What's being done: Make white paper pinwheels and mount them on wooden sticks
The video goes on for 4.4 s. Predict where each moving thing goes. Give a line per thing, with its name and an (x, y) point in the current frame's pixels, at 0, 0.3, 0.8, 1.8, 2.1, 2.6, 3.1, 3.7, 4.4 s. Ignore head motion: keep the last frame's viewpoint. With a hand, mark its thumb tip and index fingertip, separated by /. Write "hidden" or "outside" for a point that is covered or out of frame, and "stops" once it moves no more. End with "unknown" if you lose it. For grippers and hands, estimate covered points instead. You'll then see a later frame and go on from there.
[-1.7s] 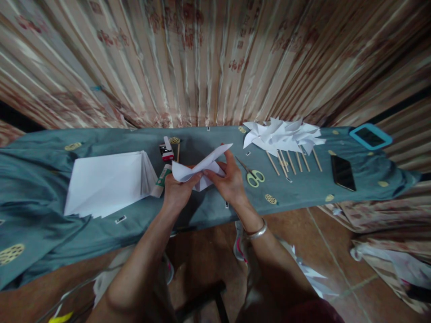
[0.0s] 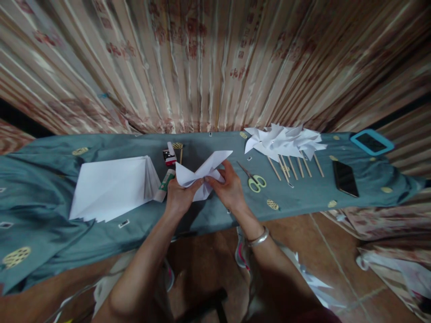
white paper pinwheel: (203, 176) (203, 177) (203, 180) (207, 186) (213, 181) (236, 174) (241, 174) (256, 185) (243, 233)
wooden stick: (181, 156) (181, 156) (181, 156) (181, 156) (181, 156) (173, 197) (172, 194) (205, 190) hidden
left hand: (202, 180)/(197, 177) (203, 181)/(198, 176) (204, 184)/(198, 177) (213, 195)/(208, 188) (211, 200)/(206, 187) (175, 185)/(177, 184) (180, 183)/(180, 185) (200, 205)/(198, 201) (235, 228)/(231, 227)
right hand: (206, 178)/(214, 160) (206, 180)/(213, 163) (206, 183)/(211, 170) (209, 186)/(213, 176) (215, 184)/(220, 171) (239, 175)/(241, 165) (245, 175)/(247, 165) (261, 188)/(258, 173) (251, 232)/(237, 207)

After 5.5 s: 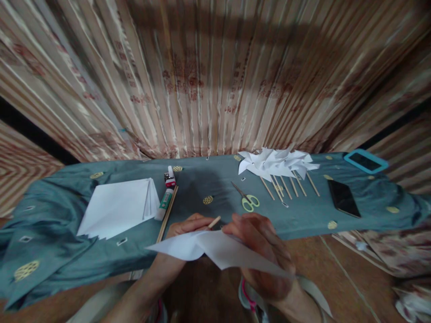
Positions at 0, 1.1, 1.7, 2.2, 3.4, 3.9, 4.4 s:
left hand: (211, 232)/(216, 226) (209, 233)/(208, 232) (212, 232)/(211, 227) (209, 236)/(212, 228) (210, 238)/(214, 234) stops
right hand: (233, 246)/(239, 220) (229, 245)/(231, 218) (232, 243)/(227, 219) stops

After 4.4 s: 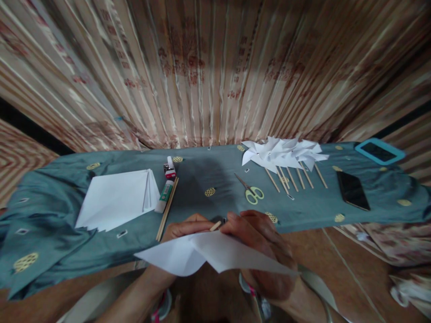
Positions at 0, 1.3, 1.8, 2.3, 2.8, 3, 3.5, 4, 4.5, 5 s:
white paper pinwheel: (209, 249) (207, 250) (205, 225) (200, 226) (202, 224) (202, 225) (204, 228) (204, 233) (201, 235) (197, 229)
wooden stick: (214, 227) (214, 229) hidden hidden hidden (170, 303) (175, 300) (173, 311) (178, 320) (184, 303)
left hand: (211, 236)/(214, 230) (209, 236)/(213, 229) (206, 232)/(205, 234) (206, 236)/(202, 235) (205, 236)/(206, 231) (208, 236)/(206, 231) (208, 239)/(207, 236) (205, 248)/(208, 245) (201, 256)/(202, 259) (196, 253)/(200, 250)
right hand: (234, 242)/(231, 218) (234, 236)/(217, 223) (211, 223)/(216, 233) (203, 226)/(202, 224) (205, 226)/(204, 225) (205, 227)/(206, 227) (205, 234)/(208, 230) (207, 237)/(208, 230) (202, 237)/(204, 234) (204, 228)/(201, 224)

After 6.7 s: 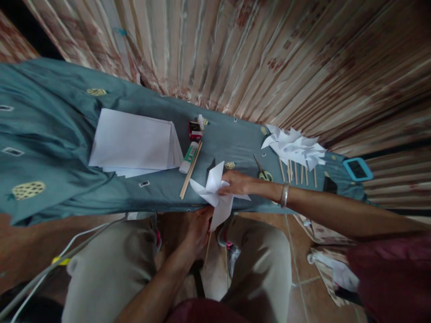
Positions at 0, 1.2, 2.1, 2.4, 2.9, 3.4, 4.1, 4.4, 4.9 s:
white paper pinwheel: (218, 193) (219, 192) (222, 191) (228, 185) (237, 172) (260, 148) (249, 154) (256, 151) (252, 154)
wooden stick: (209, 240) hidden (213, 244) (217, 233) (221, 222) (242, 189) (228, 190) (235, 175) (233, 185)
right hand: (219, 193)/(220, 194) (221, 193)/(223, 193) (223, 193)/(224, 191) (231, 188)/(229, 184) (256, 167)/(247, 159) (275, 162)/(260, 157) (265, 165)/(258, 171) (261, 168)/(254, 170) (262, 173)/(252, 168)

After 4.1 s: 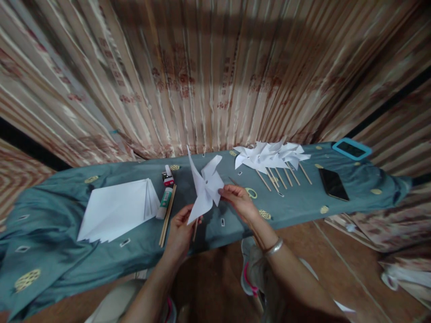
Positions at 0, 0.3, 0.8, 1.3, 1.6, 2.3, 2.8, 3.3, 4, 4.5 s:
white paper pinwheel: (205, 186) (209, 181) (206, 185) (202, 180) (207, 183) (205, 189) (207, 186) (210, 185) (210, 183) (201, 177)
wooden stick: (197, 225) (200, 208) (200, 219) (197, 221) (199, 224) (200, 221) (200, 225) (202, 224) (203, 219) (200, 211)
right hand: (218, 191)/(222, 196) (214, 195)/(215, 198) (214, 200)/(210, 197) (225, 196)/(225, 205) (233, 185)/(229, 175) (220, 201)/(213, 207) (223, 204)/(218, 213) (233, 194)/(223, 186) (220, 203)/(212, 206) (197, 241)/(201, 241)

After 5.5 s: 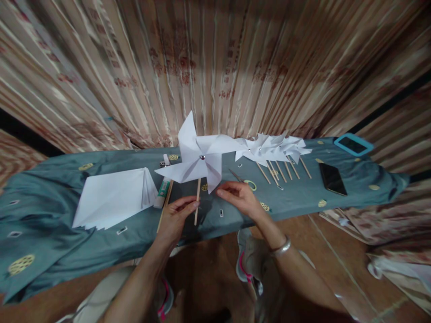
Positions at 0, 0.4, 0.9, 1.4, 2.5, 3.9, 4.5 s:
white paper pinwheel: (201, 157) (208, 161) (207, 160) (208, 160) (209, 156) (273, 130) (255, 149)
wooden stick: (199, 193) (202, 195) (203, 196) (202, 196) (206, 195) (263, 169) (262, 178)
left hand: (201, 202)/(197, 198) (205, 203)/(201, 200) (205, 203)/(202, 199) (205, 203)/(203, 199) (209, 197)/(203, 194) (218, 202)/(216, 197) (213, 204)/(210, 197)
right hand: (213, 195)/(214, 195) (216, 189)/(218, 180) (212, 192)/(212, 187) (208, 196)/(208, 194) (247, 172)/(240, 180) (259, 158)/(264, 162) (255, 171)/(258, 170)

